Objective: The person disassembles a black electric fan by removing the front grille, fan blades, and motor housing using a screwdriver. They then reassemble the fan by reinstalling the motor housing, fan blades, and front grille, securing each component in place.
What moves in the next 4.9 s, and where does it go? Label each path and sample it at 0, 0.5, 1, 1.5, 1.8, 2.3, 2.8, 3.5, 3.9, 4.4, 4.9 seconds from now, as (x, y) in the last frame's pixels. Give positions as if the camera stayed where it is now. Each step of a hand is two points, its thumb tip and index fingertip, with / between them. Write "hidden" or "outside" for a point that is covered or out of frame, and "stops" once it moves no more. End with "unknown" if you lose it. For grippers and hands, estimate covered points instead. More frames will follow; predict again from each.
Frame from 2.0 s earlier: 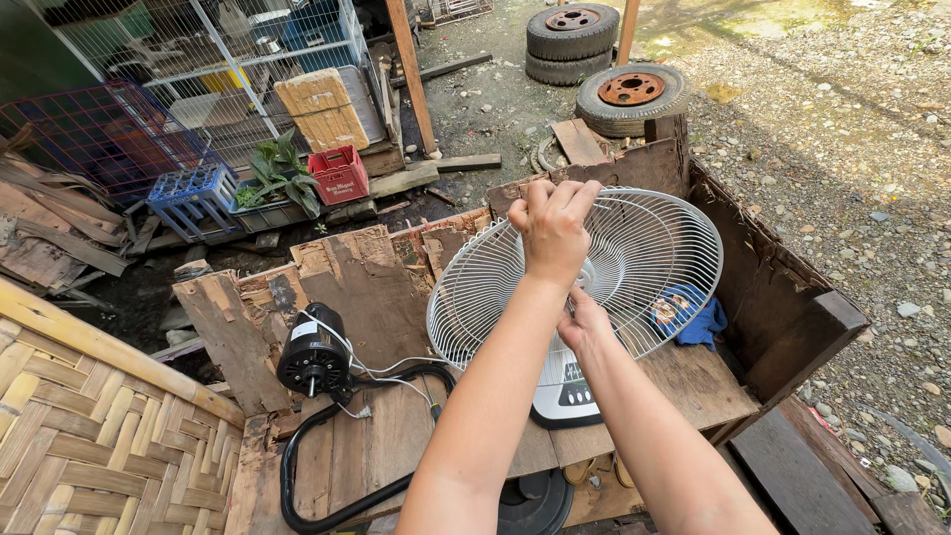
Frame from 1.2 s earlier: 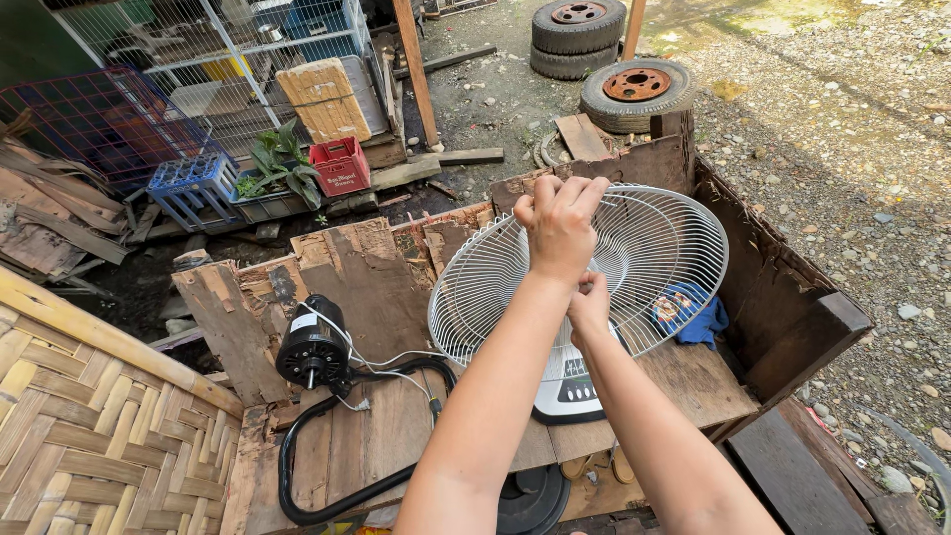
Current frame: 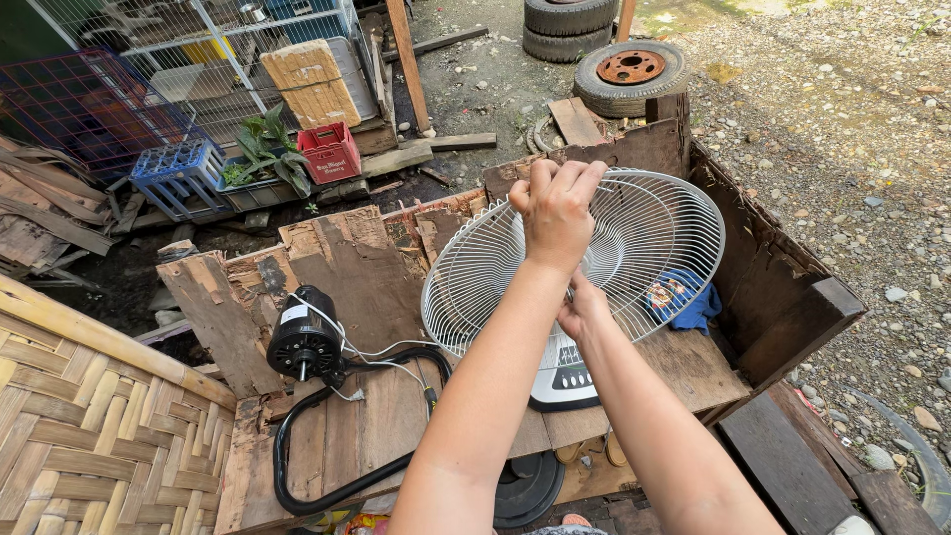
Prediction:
right hand: (571, 260)/(559, 265) (572, 264)/(562, 267) (567, 260)/(561, 263) (565, 262)/(557, 264) (572, 258)/(559, 258) (586, 267)/(569, 283) (560, 269)/(569, 265) (559, 266)/(576, 265) (564, 262)/(559, 262) (585, 265)/(565, 278) (550, 270)/(575, 262)

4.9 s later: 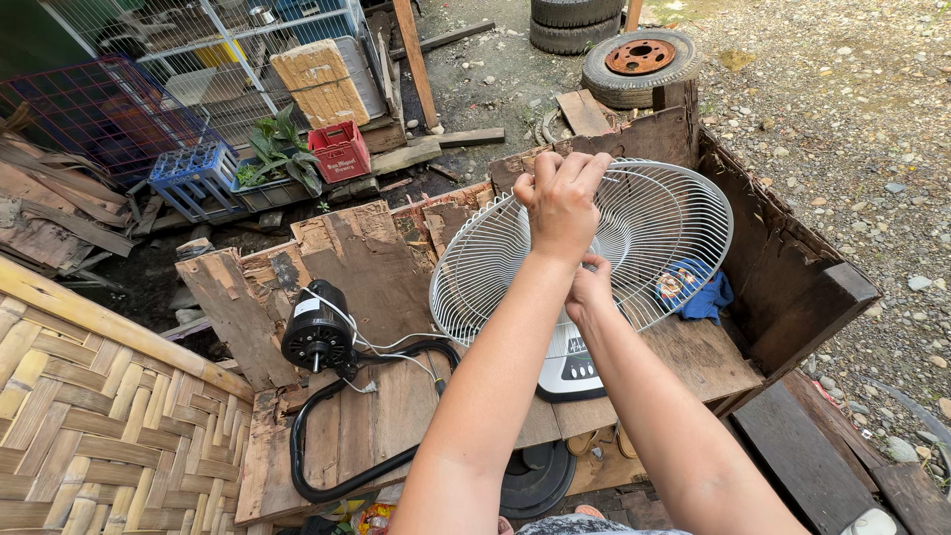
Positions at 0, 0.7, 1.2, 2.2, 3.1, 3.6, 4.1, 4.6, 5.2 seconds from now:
white wire fan grille: (582, 254) (579, 254) (582, 258) (579, 258) (579, 259) (579, 259) (581, 261) (592, 264) (618, 290)
white plastic lock nut: hidden hidden hidden hidden hidden (587, 279) (628, 244) (629, 207) (645, 208)
left hand: (581, 184)/(607, 158) (583, 184)/(607, 159) (583, 183)/(607, 161) (579, 188)/(603, 162) (577, 190)/(603, 162) (579, 191)/(602, 162) (580, 189)/(604, 158) (462, 259)/(449, 236) (456, 296)/(454, 292)
right hand: (556, 262)/(582, 254) (560, 254)/(565, 255) (570, 249)/(579, 248) (550, 263)/(580, 249) (546, 266)/(578, 253) (565, 284)/(589, 266) (614, 227)/(628, 222) (616, 195)/(613, 169) (638, 193)/(634, 176)

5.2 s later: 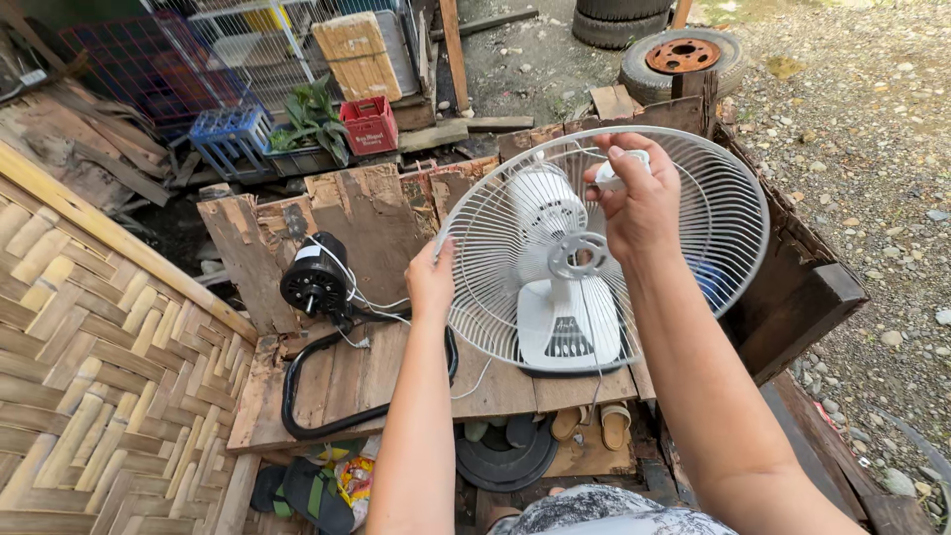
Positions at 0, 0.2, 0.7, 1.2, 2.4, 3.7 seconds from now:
white wire fan grille: (594, 250) (614, 278) (600, 361) (714, 509) outside outside
white plastic lock nut: (623, 168) (634, 185) (606, 280) (635, 455) outside hidden
left hand: (448, 241)/(448, 239) (465, 248)/(467, 252) (471, 307)/(492, 313) (516, 374)/(547, 396) outside outside
right hand: (617, 152)/(617, 137) (634, 164)/(638, 148) (587, 270)/(615, 242) (597, 437)/(649, 422) outside outside

